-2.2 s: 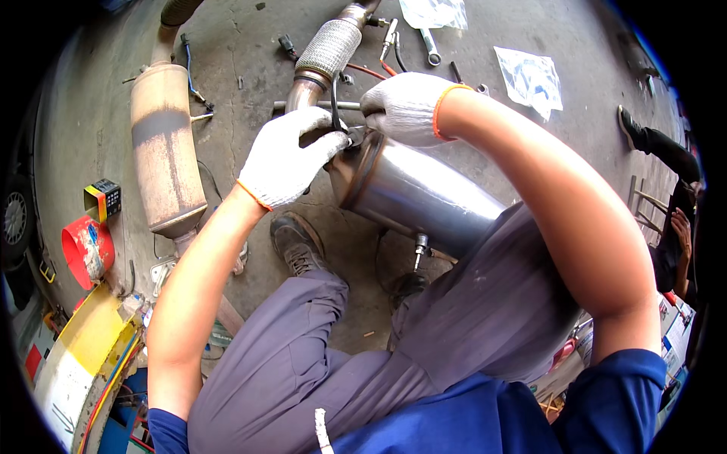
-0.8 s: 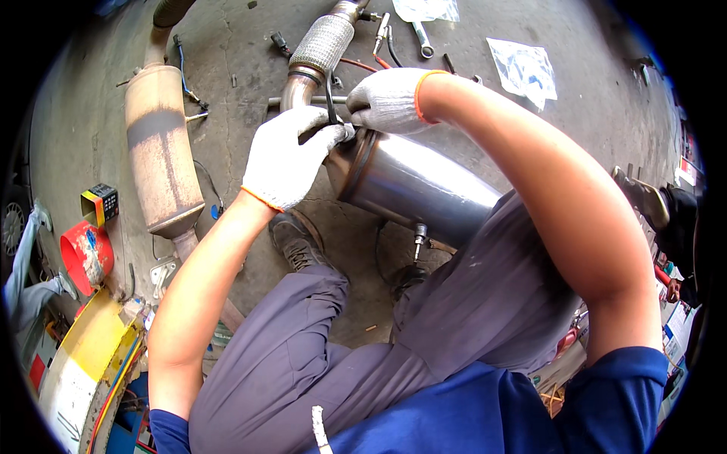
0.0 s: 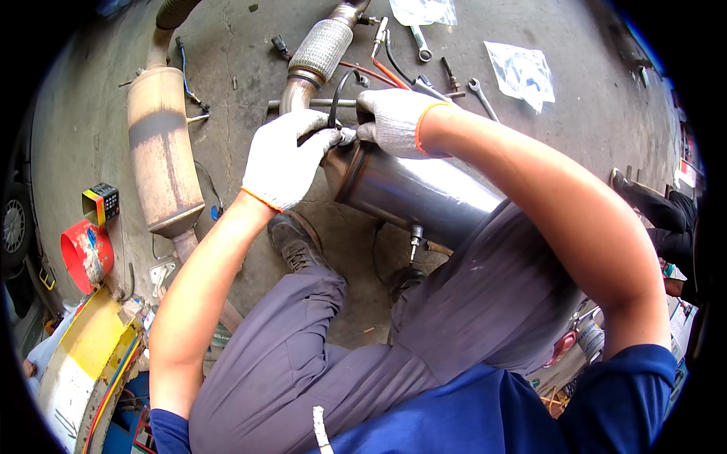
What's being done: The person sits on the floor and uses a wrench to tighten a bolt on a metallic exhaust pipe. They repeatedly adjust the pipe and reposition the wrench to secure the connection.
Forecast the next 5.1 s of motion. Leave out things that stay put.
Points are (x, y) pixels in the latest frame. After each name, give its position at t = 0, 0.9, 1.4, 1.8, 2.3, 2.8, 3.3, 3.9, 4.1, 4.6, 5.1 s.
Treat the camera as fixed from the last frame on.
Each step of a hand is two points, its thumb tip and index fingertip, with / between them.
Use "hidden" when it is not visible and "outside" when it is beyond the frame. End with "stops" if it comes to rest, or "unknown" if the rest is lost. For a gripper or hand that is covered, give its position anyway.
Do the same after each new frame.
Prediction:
silver combination wrench: (358, 134) (374, 119) (389, 100) (380, 97) (382, 99) (398, 118) (396, 139) (374, 131) (371, 136) (379, 112) (377, 95)
exhaust sensor probe with black cable: (333, 117) (340, 126) stops
left hand: (331, 132)/(330, 124) (322, 144)/(327, 125) (325, 152)/(330, 131) stops
right hand: (359, 135)/(371, 124) (374, 115)/(378, 111) (357, 117)/(358, 112) (351, 123)/(355, 121) (361, 136)/(353, 128) (356, 138)/(353, 128) (352, 140)/(356, 134) (362, 136)/(362, 134) (368, 141)/(370, 136) (363, 132)/(354, 124) (366, 118)/(357, 113)

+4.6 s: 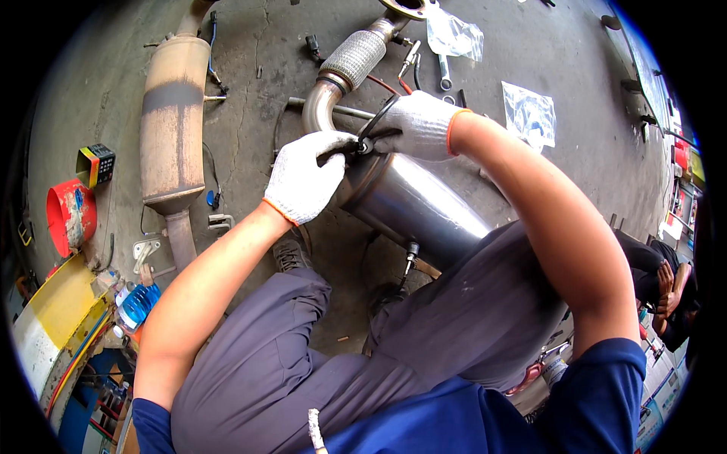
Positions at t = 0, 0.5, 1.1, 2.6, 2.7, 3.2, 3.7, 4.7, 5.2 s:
silver combination wrench: (398, 131) (398, 115) (400, 117) (388, 163) (387, 164) (409, 210) (415, 299) (453, 297) (453, 297)
exhaust sensor probe with black cable: (361, 137) (363, 137) (362, 137) (364, 137) (365, 137) (361, 128) (352, 131) (347, 129) (343, 129)
left hand: (336, 156)/(348, 138) (338, 157)/(349, 137) (341, 157)/(351, 138) (329, 161)/(350, 138) (332, 159)/(350, 136) (362, 151)/(353, 137) (354, 154)/(352, 141) (343, 155)/(358, 143) (347, 157)/(350, 143)
right hand: (379, 147)/(371, 137) (385, 134)/(375, 127) (380, 143)/(373, 135) (364, 158)/(376, 158) (371, 160)/(379, 159) (419, 219)/(419, 210) (371, 319)/(372, 300) (385, 342)/(377, 328) (387, 339)/(354, 309)

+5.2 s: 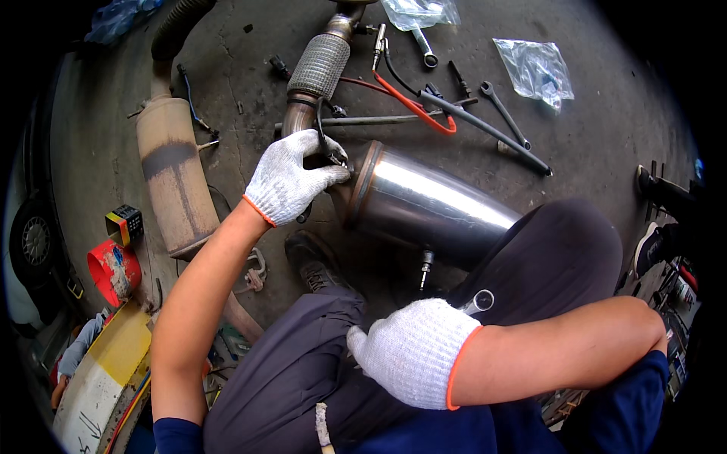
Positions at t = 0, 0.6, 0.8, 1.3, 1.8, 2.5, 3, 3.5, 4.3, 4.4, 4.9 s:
silver combination wrench: (470, 309) (471, 305) (485, 291) (470, 342) (431, 431) (458, 298) (462, 299) stops
exhaust sensor probe with black cable: (325, 148) (325, 142) (333, 146) (341, 147) (332, 144) stops
lit cigarette: (323, 427) (323, 427) (323, 427) (323, 427) (305, 388) (358, 321) (360, 324) (362, 323) stops
left hand: (336, 175)/(337, 159) (342, 172)/(334, 158) (348, 173)/(343, 159) (351, 172)/(347, 158) (349, 174)/(335, 158) (342, 176)/(334, 154) (341, 173)/(335, 156) stops
right hand: (397, 362)/(367, 332) (398, 362)/(377, 335) (392, 348)/(391, 326) outside (385, 438)/(314, 434) (394, 364)/(387, 351) (393, 367)/(386, 354) (393, 366)/(392, 360) (398, 367)/(395, 360) stops

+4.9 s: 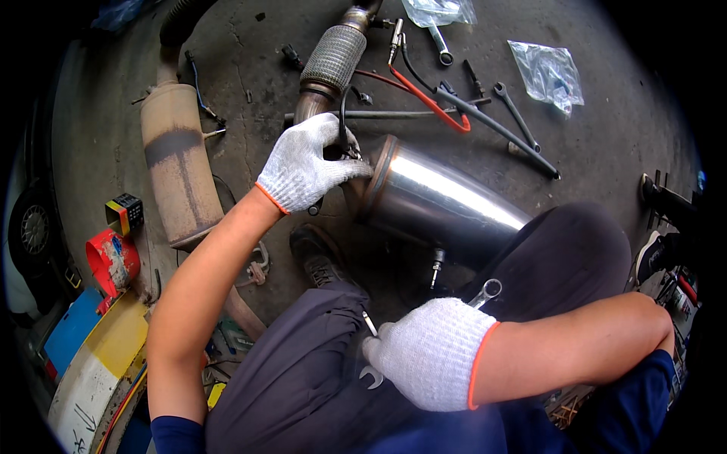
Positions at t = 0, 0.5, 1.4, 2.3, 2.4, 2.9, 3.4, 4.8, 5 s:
silver combination wrench: (477, 301) (476, 301) (480, 300) (481, 301) (481, 301) (481, 300) (483, 301) (498, 285) (500, 302)
exhaust sensor probe with black cable: (344, 140) (342, 137) (343, 126) (289, 118) (285, 117) (288, 138) (282, 144) (234, 151) (242, 186)
lit cigarette: (370, 325) (369, 323) (373, 323) (373, 326) (373, 326) (375, 325) (375, 324) (374, 295) (386, 296)
left hand: (355, 162)/(352, 142) (356, 166)/(349, 143) (344, 143)/(351, 130) (281, 125)/(298, 97) (282, 129)/(297, 96) (287, 159)/(295, 107) (277, 167)/(290, 114) (242, 156)/(247, 141) (249, 192)/(254, 179)
right hand: (408, 368)/(404, 361) (406, 368)/(402, 360) (412, 367)/(405, 356) (415, 365)/(399, 352) (415, 366)/(399, 351) (415, 365)/(400, 351) (416, 365)/(401, 350) (413, 346)/(396, 329) (415, 348)/(404, 329)

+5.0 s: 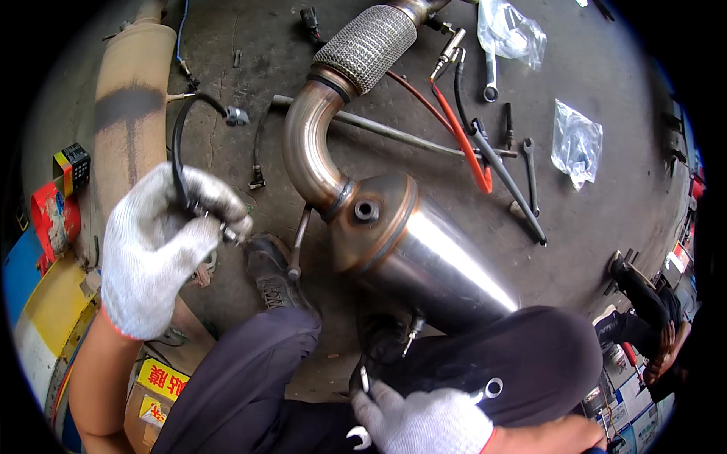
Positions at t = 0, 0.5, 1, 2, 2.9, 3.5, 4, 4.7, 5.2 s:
silver combination wrench: (476, 397) (487, 390) (496, 386) (422, 371) (456, 335) (442, 351) (434, 355) stops
exhaust sensor probe with black cable: (199, 211) (197, 232) (207, 209) (283, 117) (379, 161) (378, 167) (374, 171) (371, 167) (366, 175)
lit cigarette: (365, 379) (368, 385) (365, 387) (408, 323) (435, 285) (426, 303) (419, 305) stops
left hand: (207, 222)/(217, 204) (203, 245)/(205, 221) (231, 227)/(218, 193) (292, 167)/(300, 127) (366, 182)/(371, 160) (359, 194)/(374, 178) (348, 192)/(379, 172) (366, 204)/(365, 176) (352, 197)/(382, 180)
right hand: (384, 427)/(373, 402) (394, 436)/(367, 394) (392, 436)/(365, 396) (432, 379)/(405, 341) (460, 343)/(425, 300) (447, 356)/(424, 323) (438, 360)/(415, 326) (449, 354)/(409, 318) (450, 357)/(408, 321)

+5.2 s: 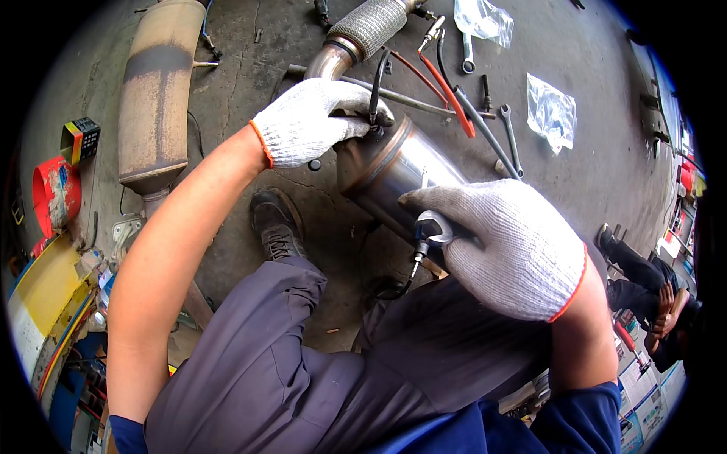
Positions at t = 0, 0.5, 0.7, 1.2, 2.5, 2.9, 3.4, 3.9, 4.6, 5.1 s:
left hand: (361, 128)/(384, 117) (368, 130)/(365, 112) (365, 127)/(373, 112) (369, 134)/(364, 110) (371, 132)/(373, 117) (374, 132)/(373, 110) (366, 134)/(377, 120) (371, 132)/(370, 114) (371, 136)/(374, 108) (370, 134)/(381, 120)

